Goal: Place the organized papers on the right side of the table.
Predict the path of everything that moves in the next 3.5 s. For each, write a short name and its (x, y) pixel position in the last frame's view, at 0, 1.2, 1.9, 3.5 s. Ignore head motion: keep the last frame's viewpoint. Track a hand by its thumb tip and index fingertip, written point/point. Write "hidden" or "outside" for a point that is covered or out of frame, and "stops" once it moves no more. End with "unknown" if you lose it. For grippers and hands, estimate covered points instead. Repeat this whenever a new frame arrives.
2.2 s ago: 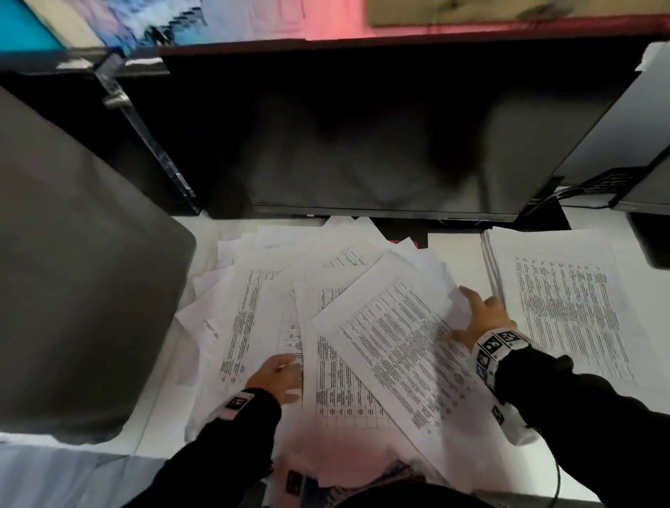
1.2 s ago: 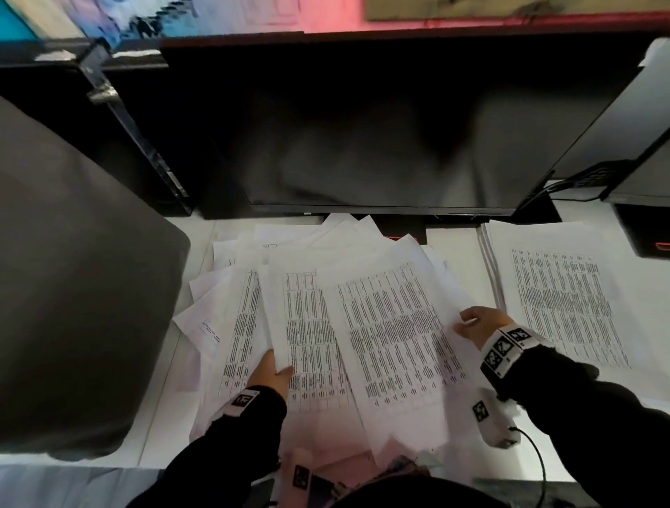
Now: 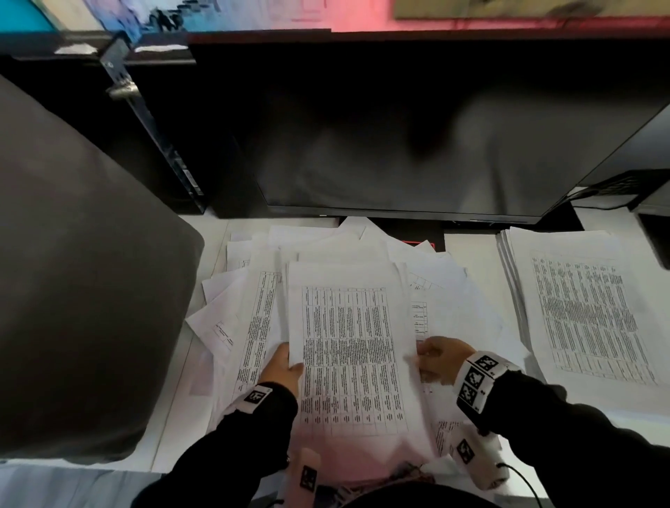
bundle of printed papers: (351, 354) (378, 270) (401, 252) (416, 288)
left hand: (301, 363)/(298, 346) (334, 298)/(307, 269) (334, 282)/(330, 250) (351, 253)/(353, 235)
right hand: (412, 360)/(416, 357) (433, 300)/(430, 280) (467, 276)/(464, 248) (514, 244)/(495, 222)

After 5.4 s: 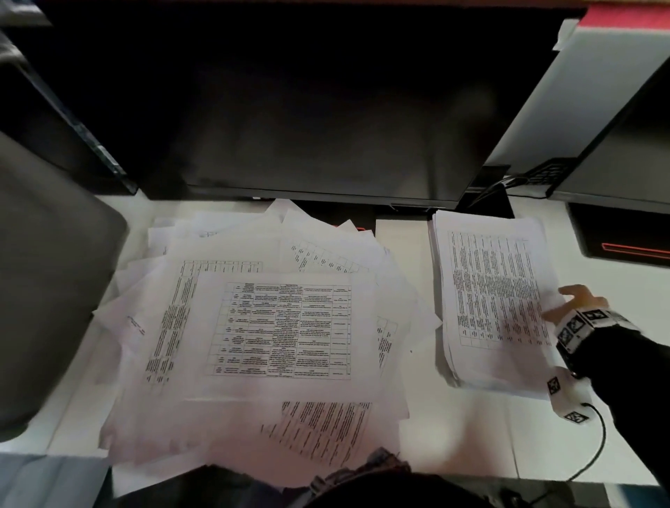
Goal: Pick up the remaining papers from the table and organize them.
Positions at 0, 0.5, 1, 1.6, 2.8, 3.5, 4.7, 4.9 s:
bundle of printed papers: (281, 331) (281, 331) (266, 338) (198, 343) (228, 337) (240, 352) (265, 348) (265, 349)

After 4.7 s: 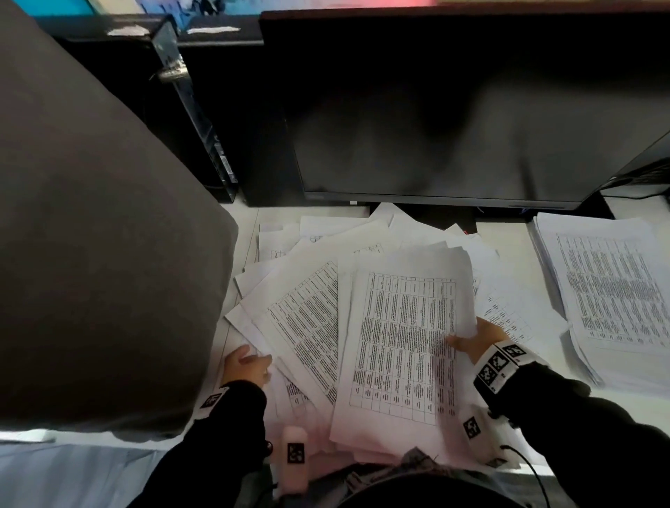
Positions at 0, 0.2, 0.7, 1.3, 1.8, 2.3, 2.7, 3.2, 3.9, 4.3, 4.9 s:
bundle of printed papers: (403, 349) (399, 350) (396, 349) (389, 350) (364, 356) (365, 353) (345, 340) (272, 254) (405, 176) (396, 241) (393, 255)
left hand: (269, 360)/(252, 346) (269, 342)/(256, 329) (290, 340)/(279, 338) (295, 332)/(295, 327) (318, 320)/(296, 320) (321, 339)/(301, 320) (292, 325)/(290, 316) (206, 252)/(204, 232) (300, 213)/(290, 185) (326, 248)/(317, 226) (333, 251)/(324, 224)
right hand: (447, 340)/(458, 331) (444, 344)/(457, 334) (446, 350)/(461, 336) (444, 342)/(454, 331) (409, 353)/(417, 341) (438, 346)/(431, 337) (439, 344)/(434, 311) (437, 303)/(442, 309) (460, 231)/(474, 200) (434, 268)/(444, 251) (441, 255)/(448, 230)

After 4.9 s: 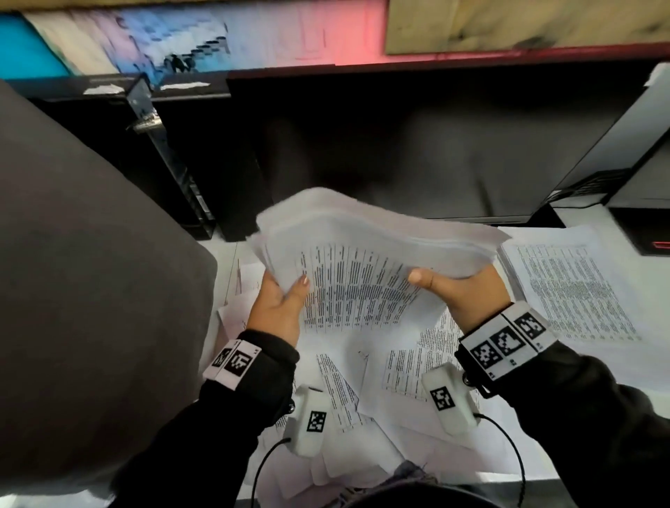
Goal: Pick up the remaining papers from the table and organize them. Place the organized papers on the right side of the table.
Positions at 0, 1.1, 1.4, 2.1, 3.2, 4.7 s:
bundle of printed papers: (364, 278) (366, 283) (365, 279) (370, 272) (399, 274) hidden
left hand: (309, 278)/(299, 254) (317, 280)/(305, 257) (313, 278)/(299, 252) (321, 281)/(311, 258) (353, 275)/(342, 253) unknown
right hand: (407, 274)/(411, 251) (417, 236)/(435, 185) (431, 228)/(440, 177) (482, 203)/(448, 212) (469, 262)/(465, 255) unknown

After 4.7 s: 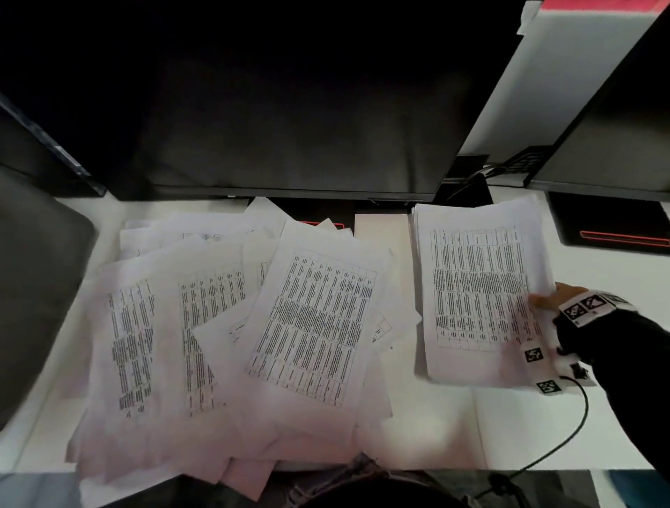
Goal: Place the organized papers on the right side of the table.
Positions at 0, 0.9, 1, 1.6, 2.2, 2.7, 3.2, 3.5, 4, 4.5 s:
bundle of printed papers: (314, 328) (314, 328) (314, 328) (297, 333) (306, 342) (328, 346) (296, 349) (247, 350) (225, 352) (229, 345)

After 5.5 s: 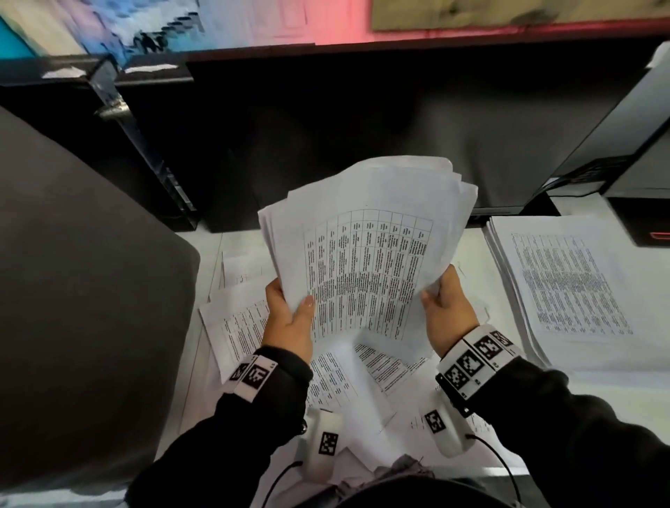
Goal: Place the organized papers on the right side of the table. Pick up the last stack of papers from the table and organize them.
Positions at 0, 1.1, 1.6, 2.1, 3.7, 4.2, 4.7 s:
bundle of printed papers: (364, 262) (371, 264) (369, 275) (367, 270) hidden hidden (573, 286)
left hand: (311, 291)/(295, 270) (309, 277)/(302, 255) (309, 283)/(308, 265) (312, 295)/(306, 272) unknown
right hand: (425, 290)/(423, 282) (427, 254)/(435, 224) (442, 226)/(443, 180) (451, 227)/(467, 179) unknown

